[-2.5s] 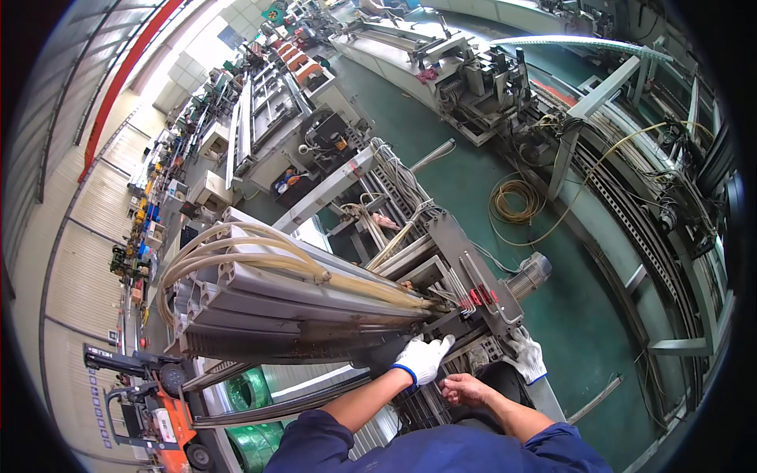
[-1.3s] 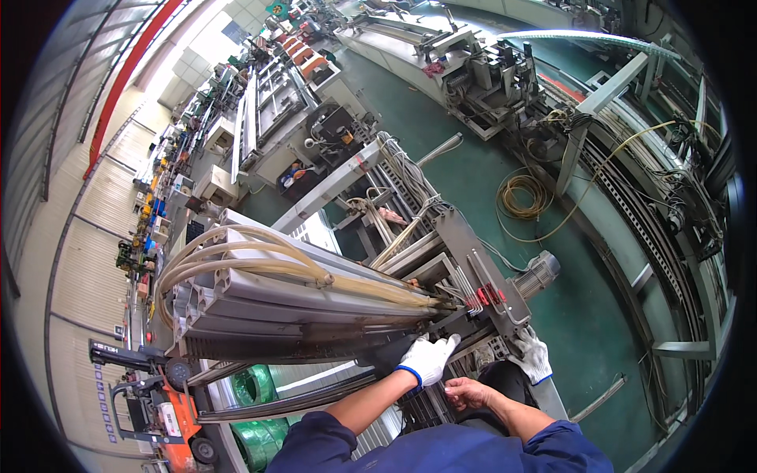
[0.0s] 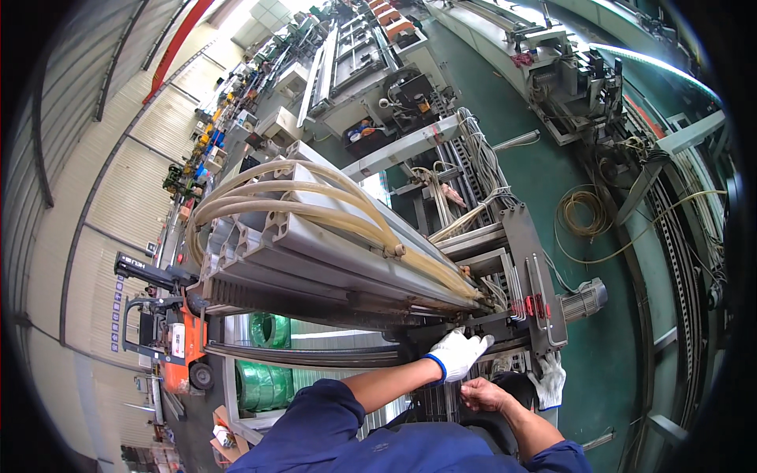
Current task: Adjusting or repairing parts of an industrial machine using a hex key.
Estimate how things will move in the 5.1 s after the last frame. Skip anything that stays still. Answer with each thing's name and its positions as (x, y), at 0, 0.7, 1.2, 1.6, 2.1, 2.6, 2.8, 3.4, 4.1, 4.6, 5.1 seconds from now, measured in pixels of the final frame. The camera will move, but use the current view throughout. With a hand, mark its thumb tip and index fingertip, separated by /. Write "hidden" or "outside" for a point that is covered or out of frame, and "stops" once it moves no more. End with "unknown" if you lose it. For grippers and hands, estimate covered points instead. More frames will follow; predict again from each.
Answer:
long silver hex key: hidden hidden (464, 353) (462, 366) (463, 365) (476, 365) (481, 365) (495, 366) (438, 403) (427, 391) (413, 357)
left hand: (471, 362)/(489, 337) (473, 358)/(490, 339) (467, 374)/(485, 349) (444, 396)/(461, 375) (416, 395)/(415, 369) (412, 395)/(407, 376) (411, 395)/(406, 376) (408, 386)/(405, 366) (398, 403)/(399, 390) (392, 396)/(398, 388) (373, 457)/(364, 461)
right hand: (459, 387)/(465, 398) (458, 391)/(467, 404) (463, 380)/(465, 385) (461, 391)/(468, 392) (467, 391)/(472, 388) (480, 378)/(475, 373) (485, 382)/(487, 378) (493, 398)/(499, 394) (451, 409)/(455, 405) (436, 388)/(440, 382) (420, 353)/(419, 351)

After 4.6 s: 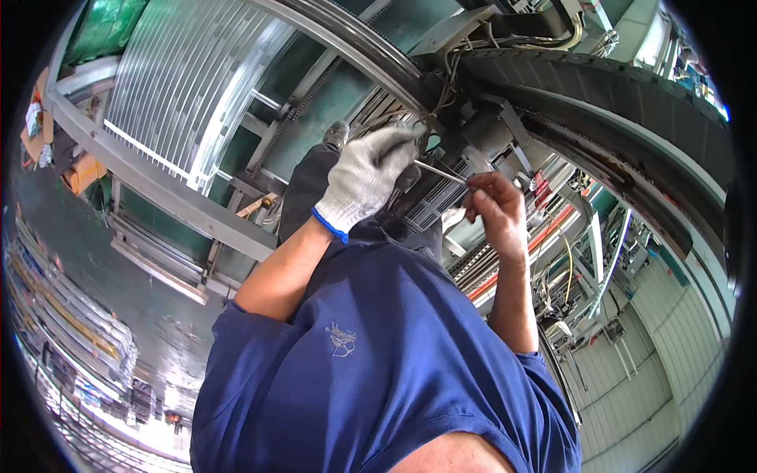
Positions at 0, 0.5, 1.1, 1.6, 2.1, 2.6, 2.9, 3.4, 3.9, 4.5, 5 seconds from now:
long silver hex key: (441, 173) (455, 116) (457, 127) (467, 104) (401, 149) (318, 139) (399, 68) (454, 84) (450, 88) (455, 84) (459, 80)
left hand: (415, 153)/(419, 142) (225, 176)/(208, 177) (207, 203)/(196, 217) (208, 200)/(189, 217) (205, 202)/(185, 210) (271, 133)/(299, 109) (366, 40)/(377, 25) (445, 67)/(446, 60) (438, 73)/(446, 71) (442, 67)/(451, 62) (445, 63)/(446, 53)
right hand: (473, 191)/(468, 180) (485, 135)/(480, 127) (489, 143)/(483, 134) (504, 124)/(498, 120) (441, 173)/(430, 169) (357, 143)/(346, 149) (433, 89)/(420, 86) (330, 142)/(344, 130) (389, 214)/(393, 214) (378, 206)/(384, 206) (385, 207)/(389, 207)

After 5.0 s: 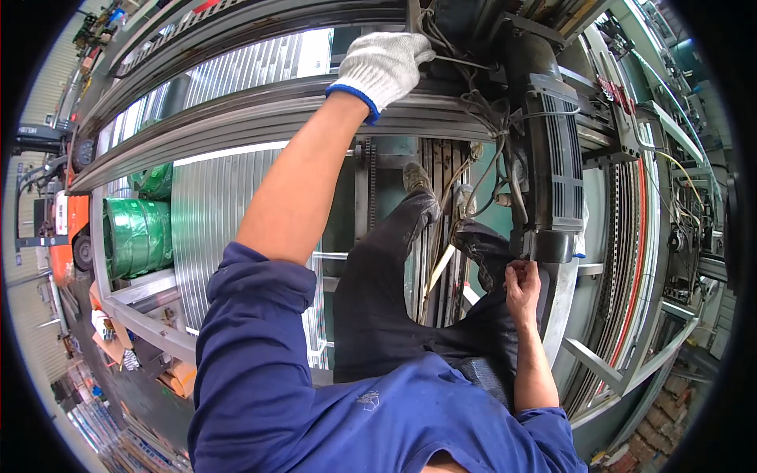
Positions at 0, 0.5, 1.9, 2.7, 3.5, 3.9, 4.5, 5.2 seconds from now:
long silver hex key: (457, 61) (444, 60) (438, 56) (441, 49) (440, 57) (440, 57) (442, 57) (454, 64)
left hand: (429, 54)/(422, 52) (428, 50)/(402, 54) (434, 38)/(389, 47) (432, 49)/(387, 54) (413, 27)/(418, 32) (404, 25)/(403, 12) (403, 25)/(400, 13) (430, 43)/(418, 34)
right hand: (509, 267)/(513, 265) (538, 208)/(558, 170) (518, 197)/(533, 157) (500, 217)/(535, 160) (517, 203)/(542, 159) unknown

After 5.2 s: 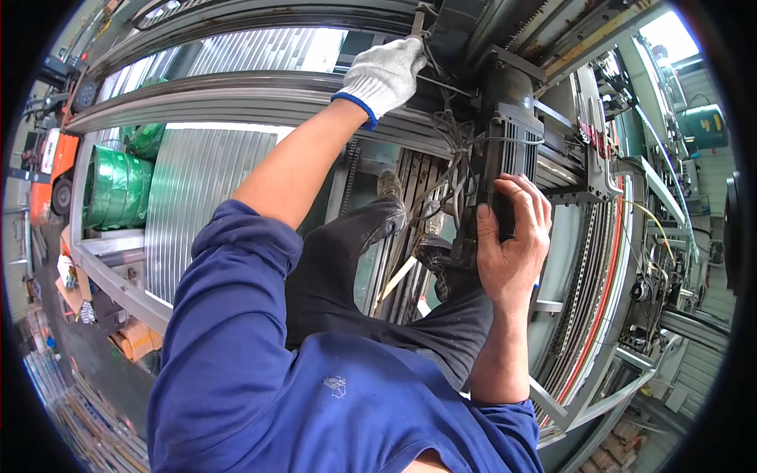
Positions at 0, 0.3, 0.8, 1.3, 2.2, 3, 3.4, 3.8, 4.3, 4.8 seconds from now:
long silver hex key: (442, 84) (453, 87) (435, 82) (470, 53) (470, 60) (455, 71) (454, 94) hidden hidden hidden
left hand: (425, 61)/(417, 51) (435, 80)/(434, 65) (411, 72)/(419, 60) (455, 41)/(442, 29) (439, 38)/(441, 33) (425, 75)/(427, 72) (425, 76)/(422, 72) (541, 39)/(537, 35) (477, 32)/(487, 38) (469, 52)/(481, 49)
right hand: (484, 210)/(500, 184) (488, 208)/(503, 187) (476, 209)/(493, 184) (473, 198)/(490, 176) (473, 199)/(490, 179) (479, 198)/(494, 179) (494, 162)/(502, 133) (478, 78)/(488, 71) (496, 159)/(512, 124) (493, 157)/(509, 125)

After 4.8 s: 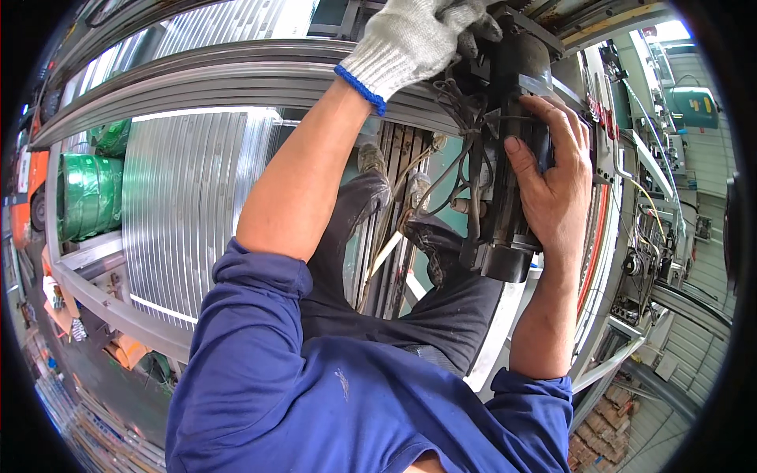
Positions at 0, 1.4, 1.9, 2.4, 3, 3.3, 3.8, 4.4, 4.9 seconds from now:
left hand: (477, 12)/(491, 9) outside (483, 12)/(474, 0) (445, 23)/(432, 10) (422, 46)/(422, 25) (419, 44)/(405, 23) (393, 37)/(406, 34) (541, 53)/(530, 39) outside
right hand: (509, 140)/(527, 102) (509, 137)/(526, 102) (490, 134)/(509, 97) unknown

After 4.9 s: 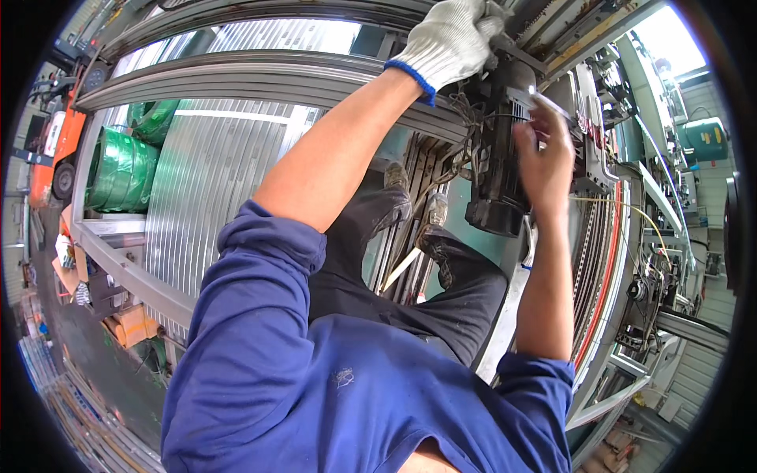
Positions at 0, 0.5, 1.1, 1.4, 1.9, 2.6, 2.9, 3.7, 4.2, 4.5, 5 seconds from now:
long silver hex key: hidden hidden hidden hidden hidden hidden hidden (457, 75) (455, 75) (444, 63) hidden
left hand: (498, 24)/(500, 23) (493, 41)/(501, 40) (514, 63)/(521, 55) (503, 60)/(506, 53) (470, 51)/(471, 44) (492, 38)/(493, 34) (491, 38)/(494, 32) (434, 57)/(419, 63) (429, 63)/(426, 65) (412, 47)/(410, 44) (392, 246)/(397, 243)
right hand: (515, 124)/(530, 98) (508, 137)/(517, 116) (510, 134)/(516, 114) (491, 140)/(499, 124) (501, 137)/(508, 123) (502, 137)/(510, 124) (503, 137)/(510, 123) (502, 137)/(511, 121) (493, 135)/(502, 119) (508, 128)/(515, 113) (428, 273)/(418, 264)

